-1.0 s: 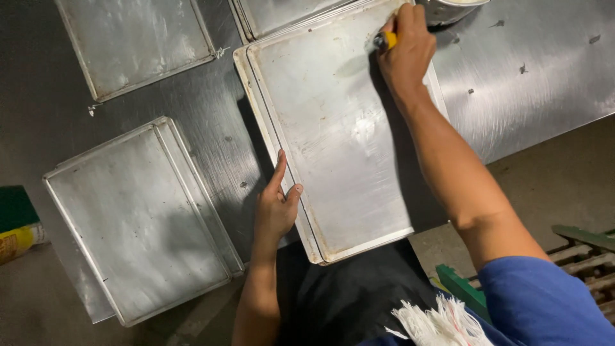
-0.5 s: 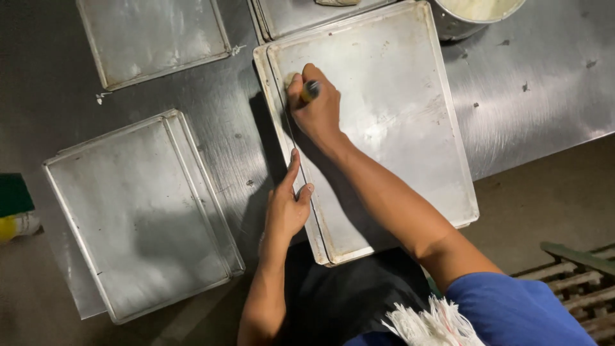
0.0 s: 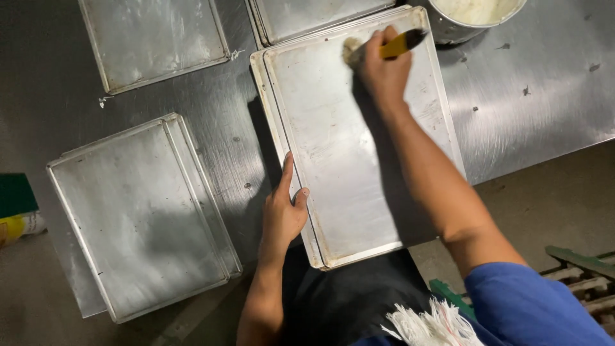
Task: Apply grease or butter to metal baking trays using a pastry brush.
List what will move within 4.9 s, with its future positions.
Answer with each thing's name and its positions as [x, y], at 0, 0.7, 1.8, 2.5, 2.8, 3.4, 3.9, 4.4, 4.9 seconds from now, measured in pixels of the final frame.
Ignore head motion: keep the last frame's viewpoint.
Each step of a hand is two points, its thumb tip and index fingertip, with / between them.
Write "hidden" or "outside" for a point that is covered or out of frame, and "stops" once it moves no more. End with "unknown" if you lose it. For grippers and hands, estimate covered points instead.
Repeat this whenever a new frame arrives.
yellow-handled pastry brush: [382, 48] [298, 65] [436, 162] [219, 216] [215, 210] [446, 106] outside [494, 66] [484, 215]
metal baking tray: [359, 136] [366, 140] [323, 157] [136, 226] [159, 213] [153, 213] stops
metal baking tray: hidden hidden [396, 112] [396, 112] [396, 112] [396, 112] [340, 146] [352, 134] [345, 131]
left hand: [307, 192]/[288, 153] [306, 194]/[288, 155] [248, 193]/[244, 195] [87, 259]/[79, 258] [96, 245]/[95, 249] [209, 224]/[214, 220] [276, 216]/[277, 219] [292, 204]/[284, 187] [299, 199]/[285, 168]
right hand: [376, 33]/[376, 52] [299, 52]/[304, 53] [420, 153]/[411, 159] [205, 213]/[208, 221] [206, 202]/[209, 212] [422, 86]/[421, 108] outside unknown

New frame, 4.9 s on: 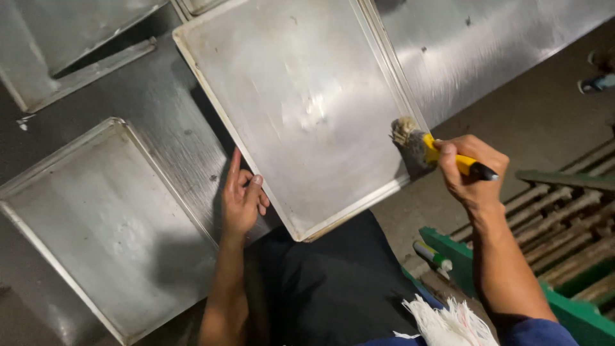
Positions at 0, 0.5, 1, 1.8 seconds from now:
yellow-handled pastry brush: [440, 151] [350, 216] [315, 212] [382, 121]
right hand: [448, 142]/[442, 145] [351, 196]/[358, 212] [304, 195]/[312, 211] [383, 105]/[386, 120]

